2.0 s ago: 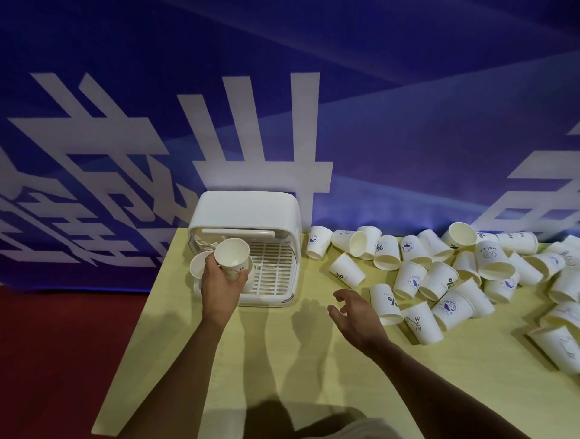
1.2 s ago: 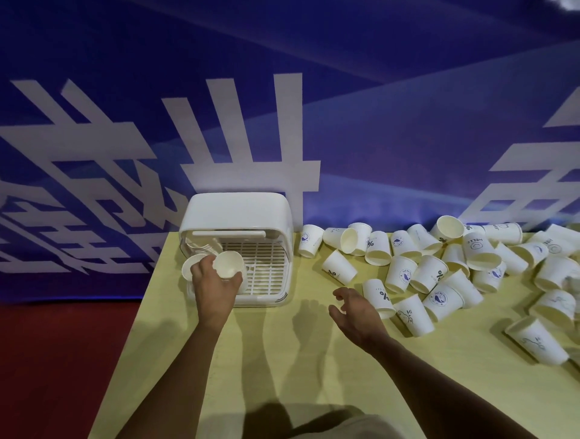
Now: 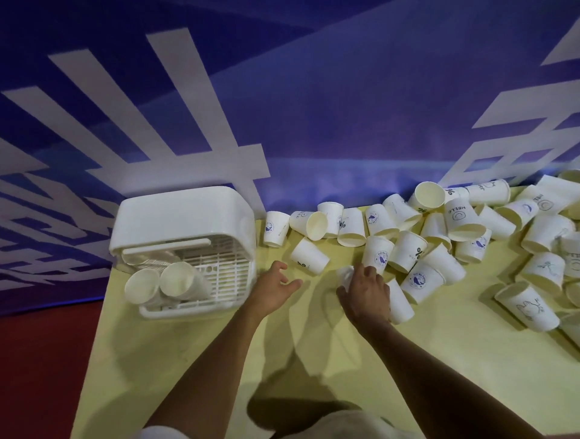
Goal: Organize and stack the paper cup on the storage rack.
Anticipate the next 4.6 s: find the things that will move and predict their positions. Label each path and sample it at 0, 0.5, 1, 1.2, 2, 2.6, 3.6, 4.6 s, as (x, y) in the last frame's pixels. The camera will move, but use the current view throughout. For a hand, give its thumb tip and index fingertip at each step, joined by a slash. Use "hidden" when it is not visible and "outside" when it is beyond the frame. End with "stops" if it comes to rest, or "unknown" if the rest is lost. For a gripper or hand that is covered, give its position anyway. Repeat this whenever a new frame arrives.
white paper cup with dark print: (310, 256) (312, 256) (294, 274) (273, 282) (151, 285) (155, 279) (159, 289) hidden
paper cup with percent sign: (349, 279) (340, 272) (329, 289) (319, 298) (277, 329) (255, 329) (187, 307) (150, 283)
left hand: (302, 279)/(287, 267) (315, 248)/(288, 240) (297, 270)/(277, 253) (275, 282)/(257, 257) (177, 291)/(136, 272) (180, 289)/(140, 267) (192, 301)/(175, 282) (179, 286)/(139, 266)
right hand: (342, 286)/(356, 272) (333, 277)/(347, 264) (321, 289)/(340, 259) (309, 301)/(326, 271) (288, 336)/(304, 317) (268, 341)/(283, 316) (210, 324)/(217, 294) (253, 325)/(255, 311)

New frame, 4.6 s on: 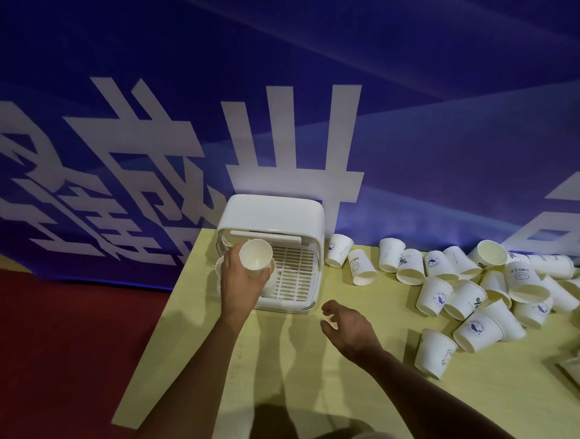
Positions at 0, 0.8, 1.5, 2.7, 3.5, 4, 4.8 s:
stack of white paper cups: (265, 276) (261, 275) (267, 262) (264, 255) stops
paper cup with cartoon drawing: (435, 353) (435, 353) (435, 353) (435, 353) (435, 353) (435, 354) (377, 322)
paper cup with blue whale: (478, 331) (478, 331) (478, 331) (478, 331) (478, 331) (479, 331) (437, 340)
left hand: (270, 269)/(244, 245) (277, 282)/(249, 277) (283, 257)/(257, 259) (311, 276)/(310, 286) (450, 338)/(426, 326) (457, 357)/(419, 324) (392, 320)/(359, 298)
right hand: (322, 321)/(323, 311) (323, 329)/(324, 317) (333, 335)/(334, 326) (366, 342)/(365, 331) (488, 355)/(492, 350) (483, 331)/(495, 345) (436, 340)/(446, 344)

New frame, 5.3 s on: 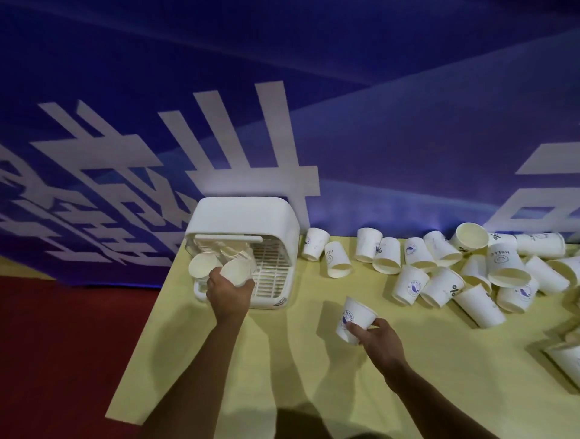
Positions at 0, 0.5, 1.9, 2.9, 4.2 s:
paper cup with blue whale: (355, 320) (346, 310) (295, 300) (231, 269) (239, 281)
left hand: (254, 284)/(224, 274) (253, 279)/(226, 264) (285, 298)/(273, 278) (242, 278)/(219, 260) (330, 266)/(323, 252)
right hand: (348, 325)/(363, 325) (337, 318)/(348, 320) (292, 318)/(303, 297) (304, 336)/(319, 322) (341, 301)/(357, 293)

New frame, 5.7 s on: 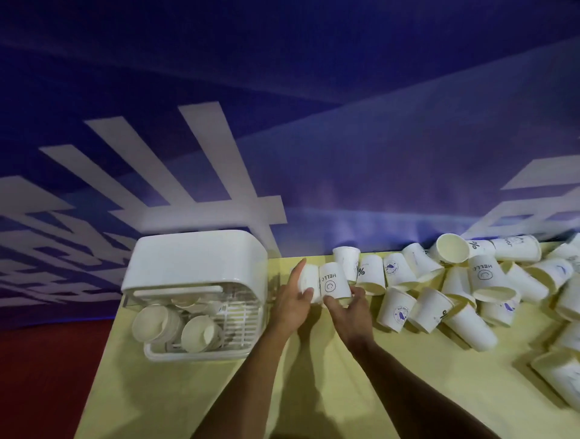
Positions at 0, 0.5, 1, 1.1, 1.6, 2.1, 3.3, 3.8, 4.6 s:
white paper cup with blue logo: (309, 282) (282, 325) (220, 332) (211, 325) (193, 322) (197, 335) hidden hidden hidden
paper cup with HELLO smiley: (334, 283) (315, 322) (284, 342) (282, 340) (264, 350) (259, 352) (193, 319) (200, 329) (198, 332)
left hand: (310, 289)/(307, 260) (290, 350)/(277, 318) (227, 358)/(207, 326) (219, 352)/(197, 322) (204, 347)/(173, 325) (215, 361)/(207, 338) (205, 339)/(171, 316) (216, 345)/(199, 326) (487, 402)/(468, 389)
right hand: (327, 299)/(343, 293) (305, 342)/(327, 313) (273, 364)/(300, 331) (270, 361)/(298, 327) (257, 374)/(275, 332) (248, 378)/(266, 333) (267, 392)/(283, 362) (286, 407)/(300, 376) (549, 428)/(552, 402)

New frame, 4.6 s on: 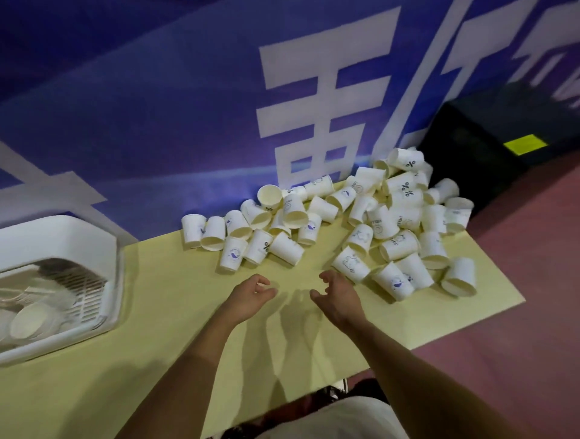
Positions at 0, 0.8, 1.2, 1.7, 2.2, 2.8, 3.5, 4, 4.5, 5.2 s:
paper cup with rabbit drawing: (352, 265) (350, 265) (339, 263) (306, 280) (199, 320) (30, 339) (5, 314) outside hidden hidden
paper cup with blue whale: (393, 281) (384, 280) (374, 283) (338, 276) (241, 294) (128, 323) (109, 311) (68, 308) (18, 302) (17, 309)
left hand: (277, 290)/(270, 288) (356, 260)/(327, 262) (343, 261)/(327, 264) (308, 281)/(308, 282) (205, 326)/(201, 319) (43, 348)/(28, 335) (29, 324)/(2, 313) (14, 321)/(8, 315) (3, 312)/outside (9, 318)/outside
right hand: (311, 291)/(320, 277) (390, 294)/(402, 284) (376, 292)/(395, 279) (335, 289)/(350, 274) (234, 316)/(247, 292) (113, 351)/(127, 314) (87, 339)/(103, 312) (40, 340)/(59, 305) (25, 333)/(29, 301) (64, 338)/(72, 312)

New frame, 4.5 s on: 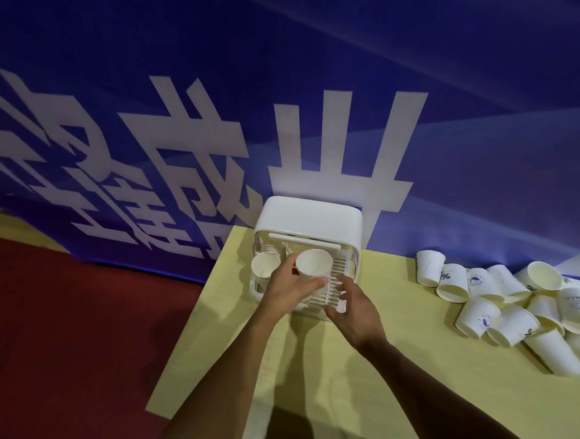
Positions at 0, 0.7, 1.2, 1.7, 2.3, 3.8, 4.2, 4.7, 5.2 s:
paper cup with blue whale: (314, 269) (297, 269) (300, 273) (301, 280) (298, 283) (298, 283) (298, 283) hidden hidden
paper cup with blue whale: (477, 317) (477, 317) (477, 317) (477, 317) (477, 317) (466, 316) (423, 307) (314, 277) (297, 267)
plain white paper cup: (553, 351) (553, 351) (553, 351) (553, 351) (553, 351) (543, 352) (476, 338) (396, 319) (358, 302)
left hand: (326, 280)/(310, 258) (311, 281)/(288, 256) (313, 284)/(292, 261) (314, 287)/(301, 265) (425, 325)/(412, 317) (474, 330)/(449, 304) (440, 331)/(408, 284) (328, 298)/(301, 276) (307, 287)/(287, 259)
right hand: (326, 304)/(333, 277) (337, 321)/(344, 299) (339, 325)/(345, 304) (347, 334)/(353, 313) (449, 360)/(455, 339) (537, 359)/(567, 358) (474, 350)/(495, 333) (393, 333)/(410, 311) (353, 316)/(369, 295)

